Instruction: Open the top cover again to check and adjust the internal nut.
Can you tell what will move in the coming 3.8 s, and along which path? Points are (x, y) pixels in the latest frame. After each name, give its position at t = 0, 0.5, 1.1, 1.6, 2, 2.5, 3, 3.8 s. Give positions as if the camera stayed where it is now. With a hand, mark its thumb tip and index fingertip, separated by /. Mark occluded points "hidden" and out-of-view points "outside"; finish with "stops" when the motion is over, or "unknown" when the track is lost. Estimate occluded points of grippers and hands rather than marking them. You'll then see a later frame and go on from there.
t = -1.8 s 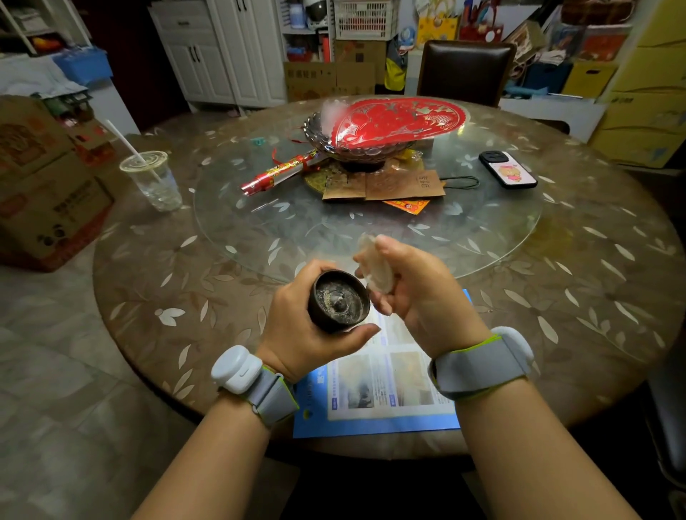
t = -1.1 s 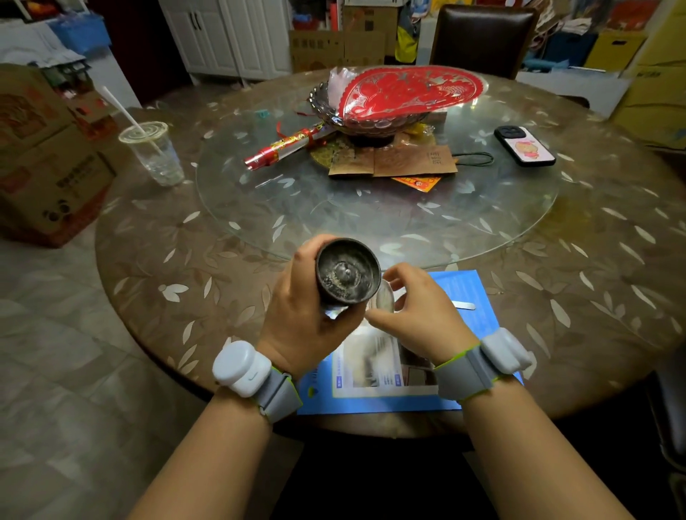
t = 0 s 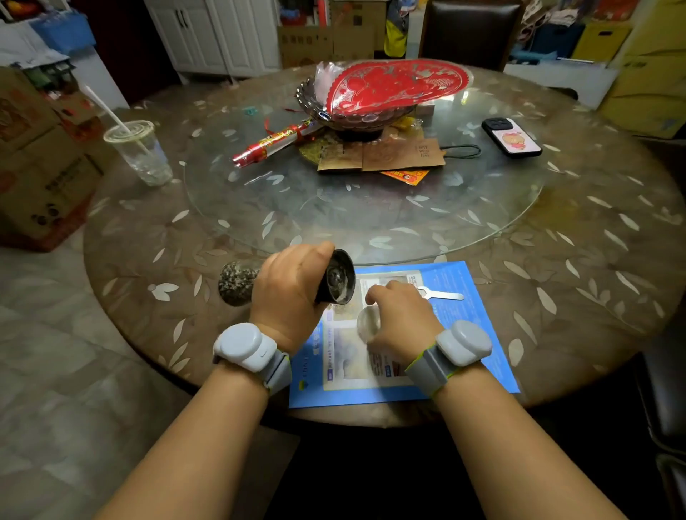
glass pepper grinder with black top: (295, 280) (293, 271) (309, 277) (314, 271) (320, 268) (327, 265) (311, 271) (298, 254)
left hand: (325, 276)/(330, 244) (330, 272)/(322, 232) (343, 273)/(331, 240) (344, 266)/(328, 235) (346, 262)/(330, 234) (356, 256)/(336, 230) (345, 271)/(342, 230) (336, 264)/(351, 255)
right hand: (371, 324)/(369, 298) (378, 291)/(362, 269) (368, 299)/(348, 285) (367, 277)/(375, 259) (358, 262)/(374, 240) (363, 255)/(383, 240) (380, 252)/(391, 241) (430, 294)/(421, 286)

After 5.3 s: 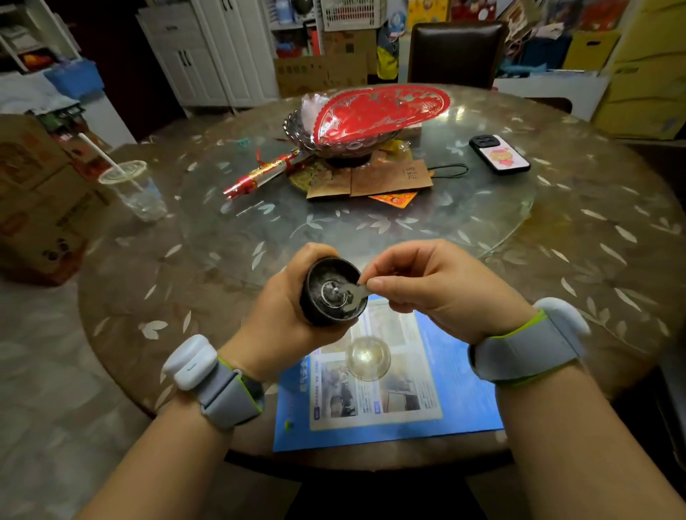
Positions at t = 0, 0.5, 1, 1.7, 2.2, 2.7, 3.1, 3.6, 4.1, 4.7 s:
glass pepper grinder with black top: (327, 294) (335, 300) (328, 295) (327, 285) (320, 298) (325, 299) (323, 294) (317, 294) (315, 296) (305, 299)
round clear plastic grinder cap: (368, 358) (368, 358) (368, 358) (368, 358) (368, 358) (368, 358) (367, 356) (366, 340) (357, 272) (336, 283)
small flat metal wrench: (361, 291) (363, 276) (344, 276) (354, 268) (432, 295) (418, 340) (412, 344) stops
left hand: (360, 316)/(345, 259) (363, 328)/(353, 268) (358, 322)/(346, 264) (352, 307)/(342, 257) (339, 317)/(337, 273) (347, 315)/(340, 273) (345, 312)/(334, 267) (339, 313)/(328, 268) (340, 313)/(331, 272) (332, 312)/(330, 268)
right hand: (367, 285)/(361, 285) (361, 269)/(371, 262) (351, 264)/(363, 256) (358, 259)/(368, 256) (412, 295)/(416, 291) (424, 314)/(437, 311) (349, 372)/(379, 342) (348, 350)/(378, 334) (341, 292)/(348, 259) (317, 307)/(326, 263)

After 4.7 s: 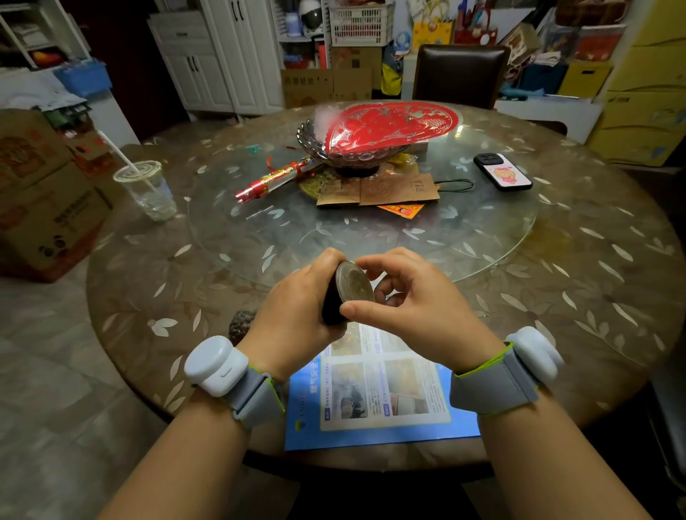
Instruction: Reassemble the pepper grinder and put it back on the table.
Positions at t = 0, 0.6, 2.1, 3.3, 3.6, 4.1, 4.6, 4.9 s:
glass pepper grinder with black top: (325, 300) (334, 274) (406, 291) (376, 250) (372, 259) (371, 258) (401, 284) (366, 276)
round clear plastic grinder cap: (355, 286) (355, 253) hidden hidden hidden hidden hidden (359, 275)
left hand: (349, 314)/(350, 271) (368, 290)/(350, 244) (369, 324)/(352, 253) (386, 315)/(369, 266) (389, 344)/(387, 316) (385, 340)/(385, 316) (382, 332)/(355, 271) (388, 294)/(358, 244)
right hand: (340, 307)/(347, 266) (344, 272)/(355, 228) (358, 243)/(400, 201) (335, 255)/(355, 250) (336, 281)/(345, 265) (334, 285)/(343, 263) (396, 243)/(398, 257) (388, 248)/(344, 261)

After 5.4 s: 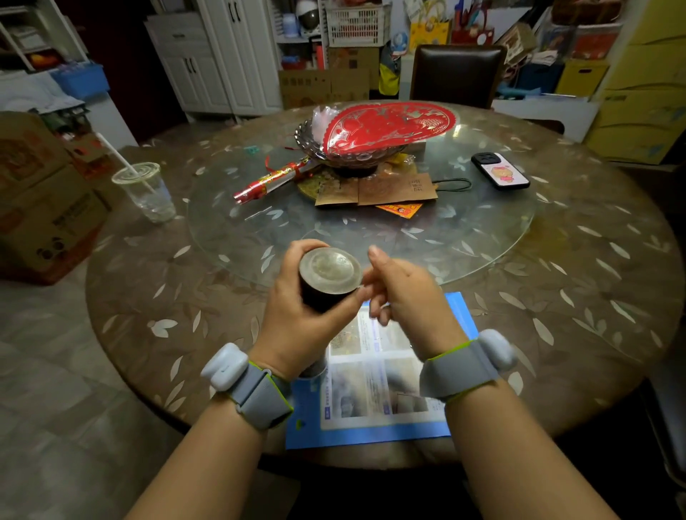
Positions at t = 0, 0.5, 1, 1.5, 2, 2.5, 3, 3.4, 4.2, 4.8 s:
glass pepper grinder with black top: (324, 298) (327, 307) (330, 305) (334, 315) (311, 312) (301, 322) (317, 311) (314, 309) (313, 303) (314, 311)
round clear plastic grinder cap: (330, 270) (341, 282) (373, 268) (368, 353) stops
left hand: (367, 287)/(334, 252) (349, 303)/(345, 278) (373, 325)/(334, 279) (366, 332)/(325, 279) (340, 318)/(329, 281) (332, 325)/(335, 299) (338, 327)/(336, 288) (335, 327)/(336, 293) (342, 313)/(334, 278) (352, 315)/(336, 284)
right hand: (368, 247)/(360, 285) (320, 289)/(341, 284) (365, 263)/(354, 268) (359, 364)/(377, 348) (359, 349)/(371, 326) (377, 321)/(355, 297) (377, 324)/(354, 294) (374, 326)/(346, 318) (375, 339)/(359, 309) (371, 324)/(367, 301)

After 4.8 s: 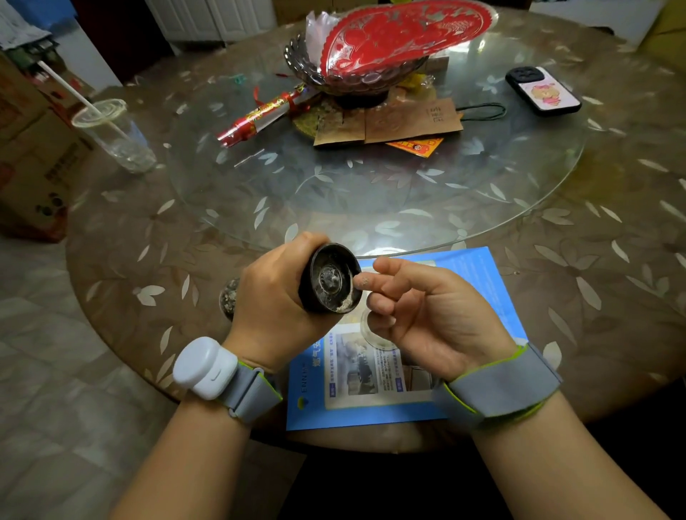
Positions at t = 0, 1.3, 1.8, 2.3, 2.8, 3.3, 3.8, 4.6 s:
glass pepper grinder with black top: (309, 283) (259, 268) (259, 265) (261, 265) (253, 274) (253, 277) (314, 252) (308, 274)
round clear plastic grinder cap: (376, 331) hidden hidden hidden (386, 325) (394, 318) (402, 266) (464, 259)
left hand: (357, 286)/(335, 248) (303, 272)/(323, 255) (312, 270)/(328, 253) (310, 267)/(327, 253) (300, 271)/(320, 257) (302, 278)/(323, 271) (330, 278)/(322, 223) (355, 262)/(373, 252)
right hand: (381, 297)/(375, 269) (362, 309)/(347, 252) (368, 311)/(347, 244) (367, 309)/(347, 247) (368, 340)/(396, 313) (381, 329)/(406, 307) (391, 270)/(393, 253) (455, 256)/(458, 252)

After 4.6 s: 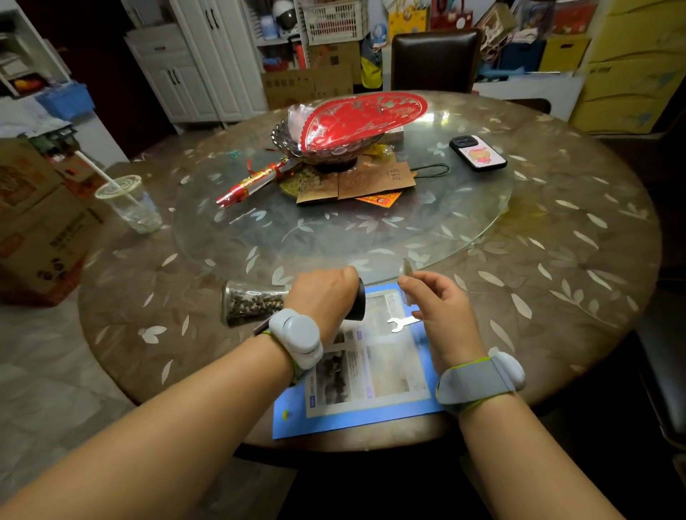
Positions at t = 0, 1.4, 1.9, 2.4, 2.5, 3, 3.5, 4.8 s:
glass pepper grinder with black top: (289, 301) (296, 306) (313, 274) (309, 274) (300, 277) (273, 294) (263, 294) (222, 264)
round clear plastic grinder cap: (406, 279) (402, 286) (387, 273) (339, 243) (338, 233) (275, 268) (270, 271) (196, 201)
left hand: (328, 290)/(342, 281) (344, 313)/(348, 310) (318, 285)/(320, 262) (325, 292)/(313, 253) (319, 292)/(302, 254) (312, 290)/(282, 256) (305, 286)/(275, 257) (246, 224)/(207, 201)
right hand: (401, 278)/(405, 275) (394, 284)/(397, 282) (379, 274)/(382, 265) (330, 256)/(345, 227) (328, 248)/(342, 224) (264, 286)/(271, 247) (258, 294)/(265, 251) (267, 297)/(273, 279)

